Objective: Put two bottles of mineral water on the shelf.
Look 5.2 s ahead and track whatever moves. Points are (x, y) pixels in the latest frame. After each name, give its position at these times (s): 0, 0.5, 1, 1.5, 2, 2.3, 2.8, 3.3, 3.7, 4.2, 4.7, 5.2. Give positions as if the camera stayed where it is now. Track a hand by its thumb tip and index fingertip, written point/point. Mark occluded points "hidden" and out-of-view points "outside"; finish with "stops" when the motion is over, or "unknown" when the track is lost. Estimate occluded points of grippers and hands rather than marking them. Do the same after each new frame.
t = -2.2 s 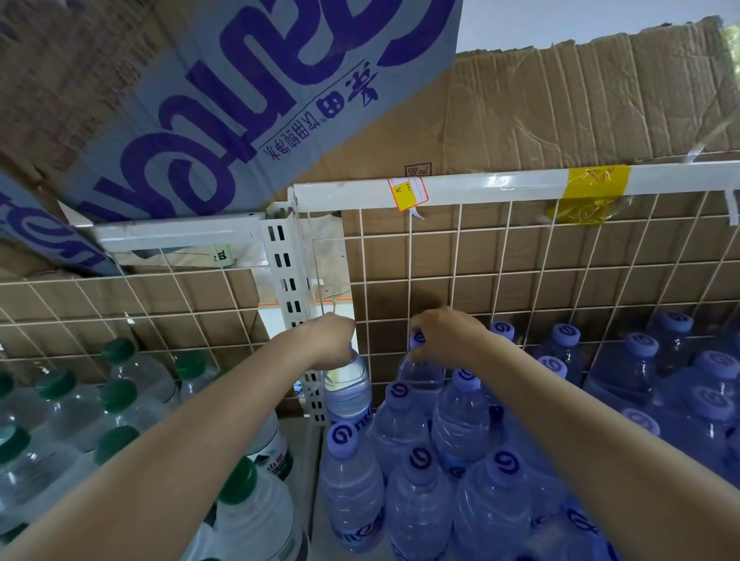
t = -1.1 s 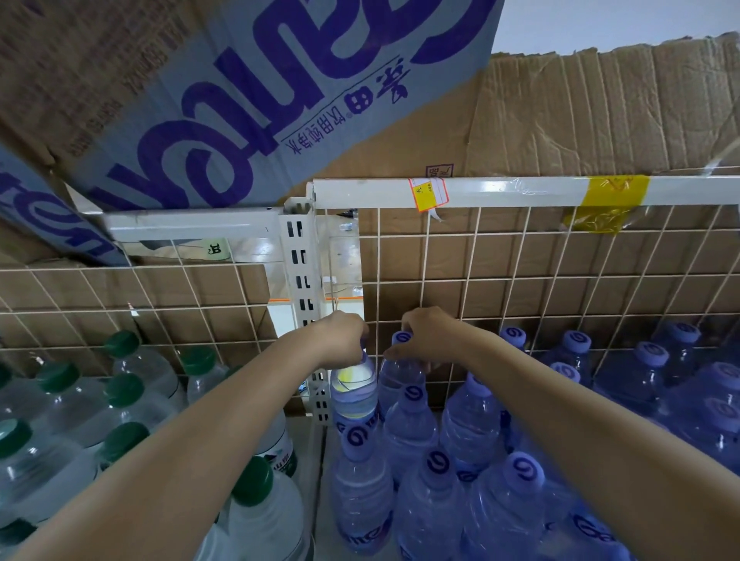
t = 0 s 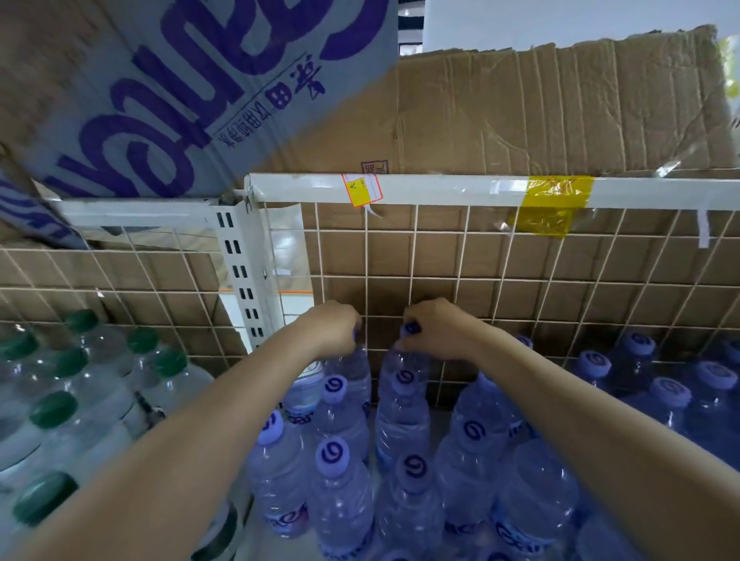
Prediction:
purple-capped water bottle: hidden hidden (516, 386) (452, 373) (442, 376) (440, 376) (444, 373) (450, 373) (448, 374) (450, 376) hidden hidden
purple-capped water bottle: hidden hidden hidden hidden hidden hidden (577, 402) (561, 398) (504, 377) stops
purple-capped water bottle: hidden hidden hidden hidden hidden hidden hidden hidden hidden hidden (612, 387) (551, 389)
left hand: (348, 342)/(352, 338) (347, 343)/(351, 341) (408, 346)/(410, 323) (398, 342)/(408, 321) (395, 342)/(408, 325) (397, 341)/(406, 333) (434, 333)/(431, 325) (456, 345)/(453, 348) (448, 343)/(453, 326) (456, 341)/(450, 340) (518, 344)/(510, 332) (510, 344)/(511, 332)
right hand: (392, 345)/(406, 336) (390, 345)/(402, 321) (501, 354)/(514, 344) (437, 345)/(451, 334) (428, 348)/(440, 332) (427, 347)/(440, 332) (535, 329)/(540, 324) (540, 355)/(552, 349) (482, 342)/(486, 332) (490, 329)/(508, 325) (601, 350)/(623, 334) (539, 351)/(545, 341)

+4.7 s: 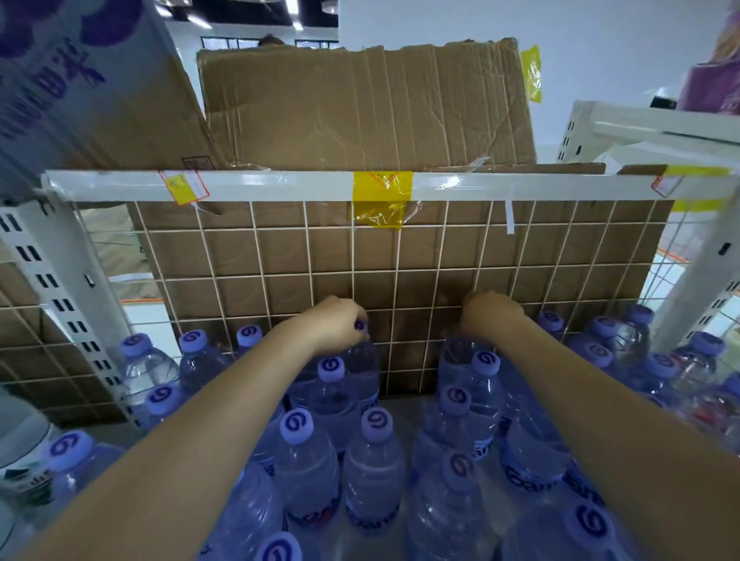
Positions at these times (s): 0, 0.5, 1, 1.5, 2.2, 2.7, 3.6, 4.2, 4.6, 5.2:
purple-capped water bottle: (459, 364) (404, 372) (404, 368) (405, 370) (405, 370) (408, 346) stops
purple-capped water bottle: hidden hidden (480, 403) (481, 412) (450, 361) (452, 359) (450, 363) (450, 329) stops
purple-capped water bottle: hidden hidden hidden hidden (508, 387) (508, 387) (493, 362) (496, 357) (510, 357) (551, 358)
purple-capped water bottle: hidden hidden hidden hidden hidden (575, 350) (575, 350) (575, 350) (565, 343) (550, 347)
left hand: (369, 333)/(368, 323) (363, 333)/(369, 322) (369, 333)/(371, 323) (417, 333)/(416, 316) (413, 336)/(415, 324) (446, 324)/(435, 311) (460, 330)/(466, 314) (493, 329)/(487, 317) (515, 328)/(505, 315) (513, 328)/(505, 321)
right hand: (447, 332)/(469, 315) (391, 337)/(401, 327) (413, 319)/(430, 311) (469, 384)/(492, 376) (441, 335)/(444, 329) (534, 300)/(537, 299) (497, 330)/(491, 323) (546, 310)/(560, 303) (545, 319)/(543, 312) (564, 327)/(579, 319)

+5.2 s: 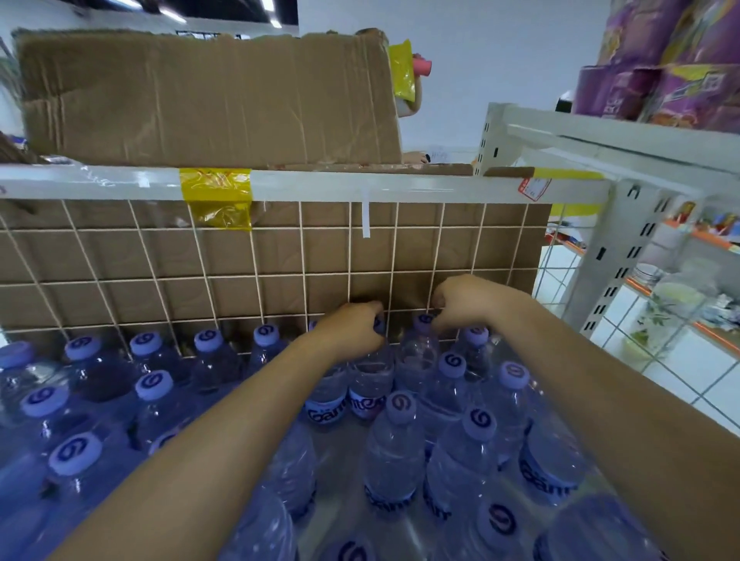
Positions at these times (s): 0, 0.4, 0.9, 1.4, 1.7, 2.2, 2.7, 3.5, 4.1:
purple-capped water bottle: (371, 372) (387, 363) stops
purple-capped water bottle: (417, 356) (417, 359) (417, 357) (418, 357) (419, 357) (420, 356) (424, 337) stops
purple-capped water bottle: hidden (513, 349) (513, 349) (509, 347) (513, 347) (506, 347) (509, 344) (512, 327) (512, 327)
purple-capped water bottle: (506, 411) (506, 411) (506, 411) (506, 411) (506, 411) (506, 411) (506, 411) (497, 397) (486, 403)
left hand: (385, 337)/(381, 329) (429, 334)/(432, 311) (424, 330)/(426, 318) (427, 330)/(429, 316) (429, 330)/(431, 316) (429, 330)/(431, 315) (418, 320)/(414, 305) (459, 375)/(455, 357) (448, 369)/(436, 359)
right hand: (432, 336)/(448, 327) (474, 342)/(483, 342) (454, 325)/(467, 324) (506, 325)/(515, 317) (510, 323)/(530, 330) (500, 330)/(514, 332) (504, 310)/(519, 314) (499, 370)/(500, 360) (470, 367)/(495, 374)

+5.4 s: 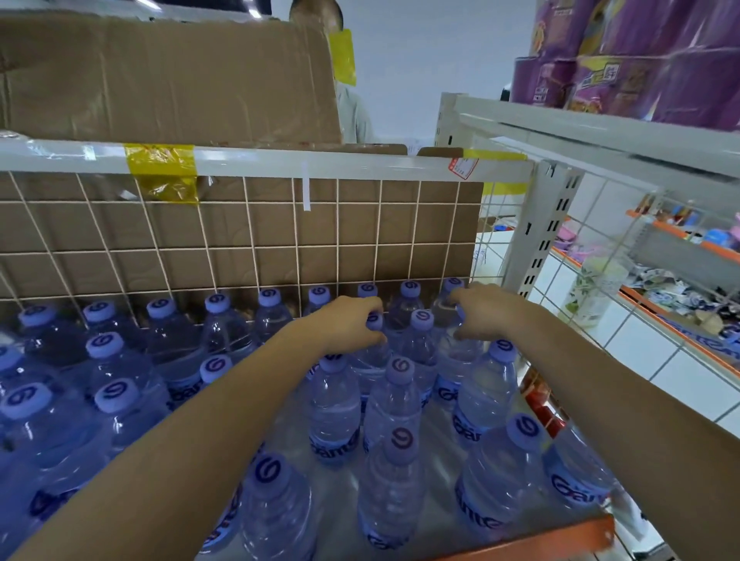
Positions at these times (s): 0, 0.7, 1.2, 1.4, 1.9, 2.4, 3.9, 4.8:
purple-capped water bottle: (369, 361) (362, 357) (359, 370) (357, 369) (353, 388) hidden hidden hidden
purple-capped water bottle: (458, 361) (440, 382) hidden hidden hidden hidden hidden hidden
purple-capped water bottle: (333, 411) (335, 401) (324, 376) (323, 375) (324, 374) (303, 393) (303, 393) hidden
purple-capped water bottle: hidden (224, 427) (224, 427) (224, 427) (224, 427) (220, 411) (187, 405) (187, 405)
purple-capped water bottle: hidden hidden hidden hidden (131, 457) (127, 457) (99, 394) (113, 394)
purple-capped water bottle: hidden hidden hidden hidden hidden (42, 466) (76, 364) (83, 382)
left hand: (385, 337)/(375, 326) (343, 371)/(332, 358) (331, 340)/(319, 335) (333, 333)/(315, 333) (251, 368)/(215, 363) (136, 417)/(120, 391) (77, 335)/(91, 323) (70, 355)/(72, 353)
right hand: (455, 330)/(449, 304) (349, 320)/(364, 318) (351, 332)/(361, 334) (354, 331)/(360, 333) (276, 334)/(292, 331) (198, 390)/(233, 367) (114, 336)/(132, 321) (116, 364)/(137, 343)

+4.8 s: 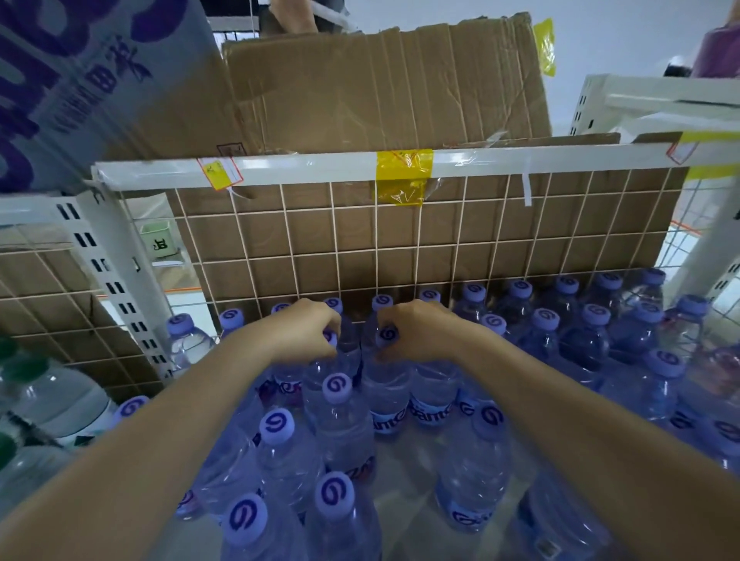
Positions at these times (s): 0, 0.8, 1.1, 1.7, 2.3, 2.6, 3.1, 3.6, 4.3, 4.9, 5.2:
purple-capped water bottle: (386, 384) (381, 366) (381, 366) (381, 366) hidden hidden hidden hidden hidden hidden hidden
purple-capped water bottle: (325, 372) (323, 392) (332, 401) (339, 410) (143, 465) stops
purple-capped water bottle: (343, 430) (360, 437) (395, 453) (396, 456) (386, 451) stops
purple-capped water bottle: (287, 463) (287, 463) (287, 463) (287, 463) (287, 459) (283, 447) (272, 398) (272, 400) hidden hidden hidden
purple-capped water bottle: hidden hidden (211, 374) (211, 374) (226, 402) (217, 398) (202, 394) (204, 393) (178, 400) stops
purple-capped water bottle: hidden (170, 462) (170, 462) (170, 462) (170, 462) (170, 462) (170, 462) (170, 462) (152, 466) (133, 427) (121, 433)
purple-capped water bottle: (228, 468) (228, 468) (228, 468) (228, 468) (228, 468) (228, 468) (228, 468) (228, 468) (219, 477) (215, 478) (206, 482)
left hand: (333, 349)/(328, 346) (339, 354)/(324, 346) (344, 357)/(330, 351) (323, 361)/(344, 343) (211, 381)/(211, 361) (227, 377)/(217, 364) (208, 377)/(221, 359) (215, 366)/(232, 357) (140, 428)/(144, 416) (150, 378)/(164, 364) (154, 377)/(168, 363)
right hand: (374, 356)/(388, 337) (350, 415)/(362, 388) (392, 426)/(402, 391) (385, 436)/(398, 398) (263, 429)/(275, 395) (259, 417)/(270, 396) (255, 363)/(272, 349) (254, 365)/(267, 343) (161, 458)/(197, 423) (189, 440)/(215, 415) (180, 442)/(204, 419)

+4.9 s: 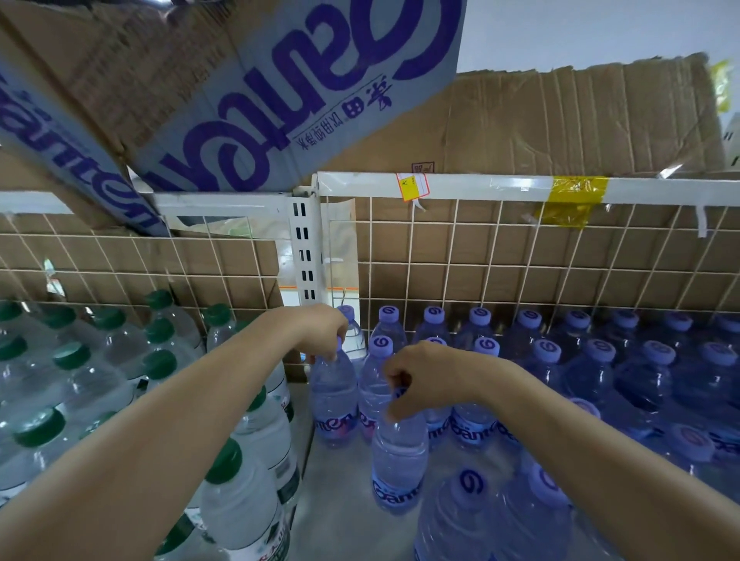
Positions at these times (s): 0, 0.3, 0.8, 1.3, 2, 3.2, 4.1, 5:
purple-capped water bottle: (561, 456) (561, 456) (561, 456) hidden hidden (564, 455) (505, 448) (499, 450)
purple-capped water bottle: (334, 393) (334, 395) (356, 391) stops
purple-capped water bottle: (399, 451) (397, 452) (401, 456) (413, 472) (345, 452) (382, 528) stops
purple-capped water bottle: (457, 520) (457, 520) (457, 520) (457, 534) (395, 440) (386, 461) stops
purple-capped water bottle: (534, 518) (534, 518) (534, 518) (534, 518) (534, 518) (534, 518) (448, 465) (441, 449)
left hand: (334, 355)/(339, 346) (337, 355)/(342, 345) (397, 325)/(374, 306) (408, 419)/(392, 402) (330, 393)/(340, 389) (452, 409)/(453, 393) (464, 401)/(451, 403) (461, 399)/(452, 385)
right hand: (386, 411)/(407, 393) (379, 411)/(400, 395) (452, 371)/(479, 373) (453, 524)/(462, 480) (385, 389)/(404, 380) (487, 382)/(499, 367) (507, 406)/(519, 398) (502, 421)/(495, 378)

